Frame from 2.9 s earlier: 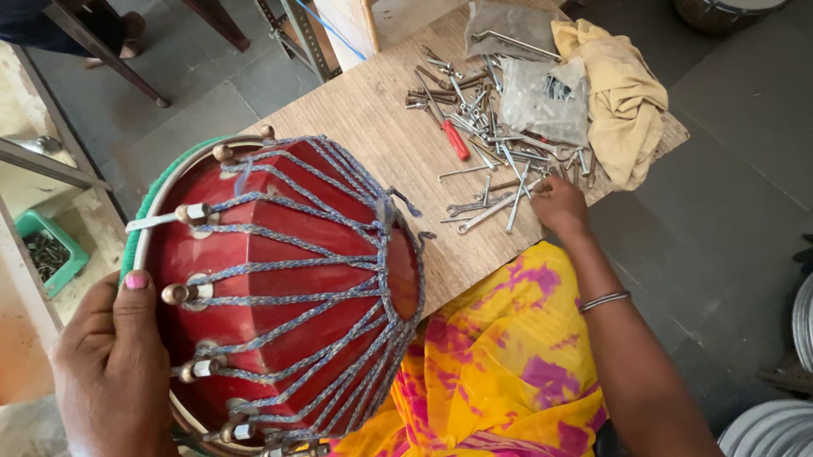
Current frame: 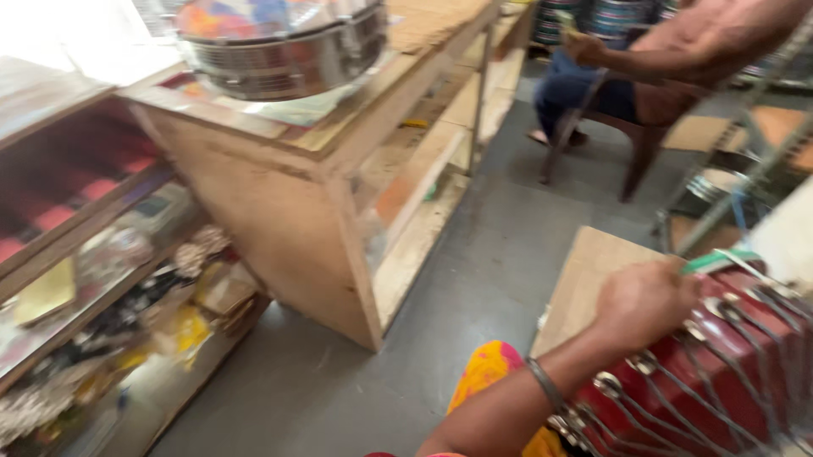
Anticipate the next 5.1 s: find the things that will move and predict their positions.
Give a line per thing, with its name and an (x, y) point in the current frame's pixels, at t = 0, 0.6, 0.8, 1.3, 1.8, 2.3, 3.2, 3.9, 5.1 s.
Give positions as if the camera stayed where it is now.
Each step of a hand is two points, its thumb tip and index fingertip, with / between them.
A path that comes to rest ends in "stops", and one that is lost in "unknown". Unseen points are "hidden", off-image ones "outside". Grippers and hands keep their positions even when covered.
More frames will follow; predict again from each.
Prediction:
red rope-laced drum with green rim: (699, 374) (706, 391) (704, 397) (709, 408) (708, 411) (712, 410) (711, 372) (699, 363) (707, 376)
metal tension hook bolt: hidden (736, 287) (726, 288) (735, 304) (734, 314) (735, 317) (723, 278) (724, 276) (735, 280)
small metal nut: hidden hidden hidden hidden hidden hidden (808, 307) (763, 302) (757, 291)
left hand: (701, 279)/(680, 286) (698, 292)/(690, 280) (707, 297)/(698, 284) (725, 308)/(715, 293) (728, 312)/(715, 300) (732, 307)/(717, 285) (704, 277)/(710, 250) (712, 272)/(713, 252) (712, 274)/(716, 268)
right hand: (776, 245)/(768, 230) (737, 244)/(726, 238) (720, 249)/(714, 241) (716, 268)/(715, 260) (708, 283)/(715, 272) (718, 292)/(712, 280) outside/(795, 302) (769, 312)/(769, 300) (762, 300)/(769, 289)

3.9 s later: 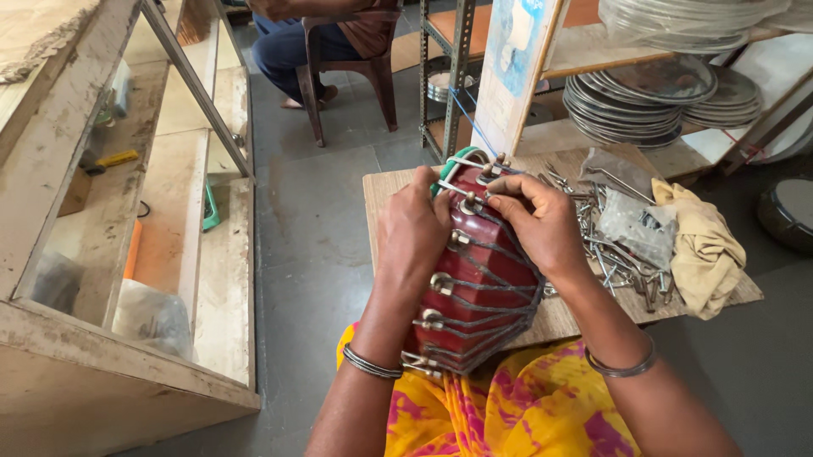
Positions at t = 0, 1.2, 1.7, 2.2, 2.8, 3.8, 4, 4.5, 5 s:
left hand: (446, 191)/(439, 173) (449, 189)/(449, 182) (457, 194)/(454, 187) (464, 200)/(432, 175) (436, 200)/(415, 197) (440, 201)/(418, 196) (438, 200)/(418, 196) (443, 202)/(423, 198) (447, 203)/(425, 197)
right hand: (494, 200)/(490, 190) (487, 192)/(486, 181) (487, 193)/(486, 179) (494, 191)/(491, 181) (489, 196)/(488, 185) (482, 190)/(485, 182) stops

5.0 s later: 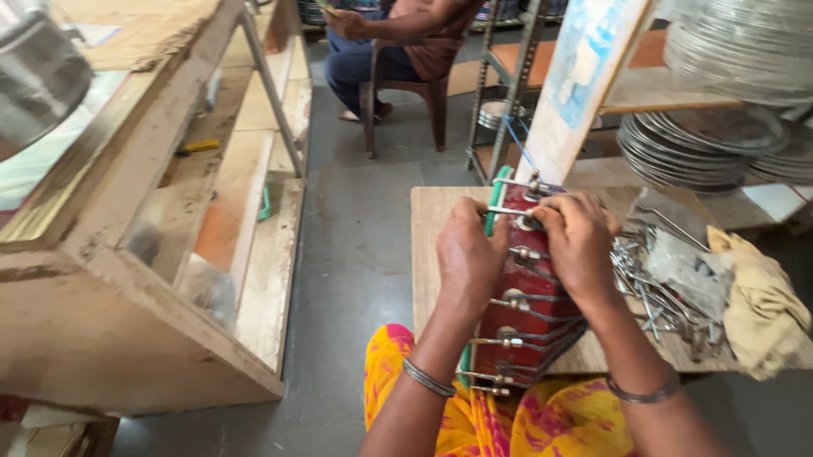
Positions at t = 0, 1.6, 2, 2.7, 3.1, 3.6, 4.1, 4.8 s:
red rope-laced drum with green rim: (523, 286) (534, 280) (531, 282) (526, 298) (532, 286) stops
metal tension hook bolt: (507, 211) (517, 206) stops
left hand: (503, 220)/(482, 212) (521, 215)/(499, 227) (519, 215)/(494, 223) (508, 217)/(486, 213) (511, 211)/(489, 207) stops

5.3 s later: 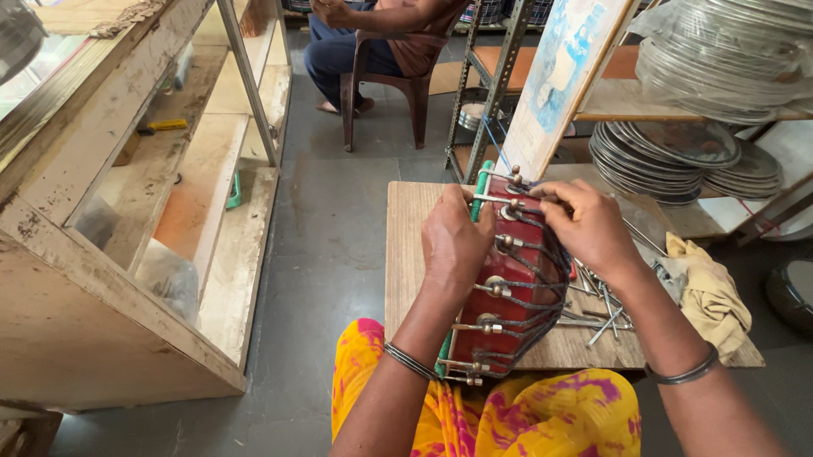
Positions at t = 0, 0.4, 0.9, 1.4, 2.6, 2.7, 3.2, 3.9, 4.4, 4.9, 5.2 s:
small metal nut: (537, 199) (547, 195) (527, 199) (514, 198) (511, 199) (513, 199) (507, 200) (504, 201) (507, 202) stops
right hand: (546, 208)/(540, 195) (557, 193)/(551, 191) (535, 199)/(539, 189) (519, 201)/(527, 191) (513, 205)/(519, 183) (513, 207)/(520, 188) (512, 197)/(517, 190) (507, 202)/(513, 198) (514, 197)/(513, 193) (514, 207)/(516, 196) (516, 208)/(517, 194)

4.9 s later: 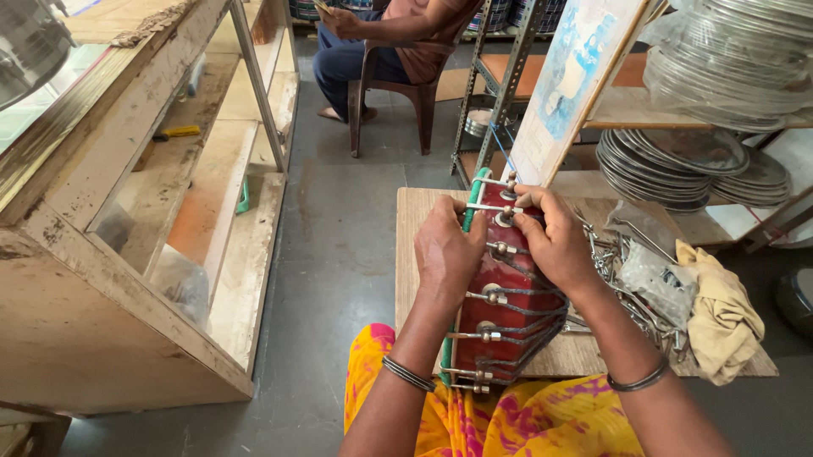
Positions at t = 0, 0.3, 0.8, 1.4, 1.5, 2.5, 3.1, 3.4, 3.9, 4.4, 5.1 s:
red rope-laced drum with green rim: (503, 284) (504, 285) (507, 285) (509, 287) (509, 287) (498, 287) (499, 291) (502, 291) (508, 293) (464, 327) (435, 299)
metal tension hook bolt: (486, 208) (488, 209) (491, 208) (496, 210) (497, 210) (485, 204) (482, 208) (490, 210) (484, 222) (419, 301) hidden
small metal nut: (517, 211) (518, 211) (521, 212) (523, 214) (524, 214) (510, 207) (507, 211) (514, 213) (510, 228) hidden hidden
left hand: (483, 213)/(462, 211) (485, 214)/(465, 211) (486, 215)/(468, 211) (490, 218)/(469, 213) (491, 217)/(471, 212) (482, 211)/(460, 206) (480, 215)/(459, 210) (489, 216)/(465, 212) (476, 231)/(458, 224) (414, 306)/(413, 301) (355, 311)/(360, 289)
right hand: (520, 213)/(522, 203) (523, 215)/(523, 201) (524, 215)/(527, 206) (525, 213)/(528, 208) (525, 216)/(528, 209) (513, 205)/(512, 200) (509, 213)/(516, 211) (519, 214)/(520, 206) (559, 230)/(555, 219) (533, 334)/(504, 332) (525, 256)/(496, 254)

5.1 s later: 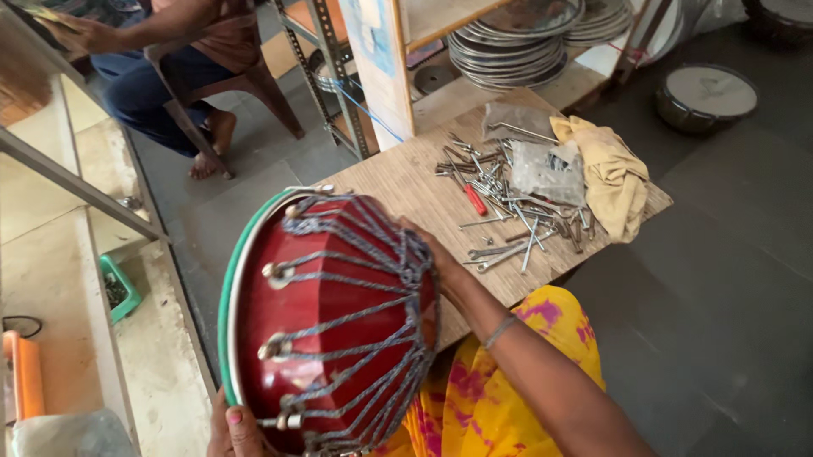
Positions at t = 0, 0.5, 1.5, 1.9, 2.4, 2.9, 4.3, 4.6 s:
red rope-laced drum with green rim: (328, 324) (314, 330) (307, 330) (311, 326) (340, 316) (351, 316) (341, 361) (338, 365)
metal tension hook bolt: (474, 263) (474, 263) (474, 263) (482, 276) (487, 307) (494, 258) (268, 357) (262, 363)
left hand: (225, 413)/(237, 366) (205, 371)/(212, 360) (199, 360)/(206, 352) (212, 362)/(220, 352) (246, 342)/(250, 333) (272, 329)/(278, 318) (295, 334)/(264, 312) (294, 334)/(227, 314)
right hand: (404, 220)/(378, 230) (417, 245)/(397, 254) (501, 266)/(497, 265) (490, 289)/(485, 279) (488, 303)/(481, 307) (498, 261)/(494, 256) (271, 334)/(250, 308) (267, 341)/(245, 314)

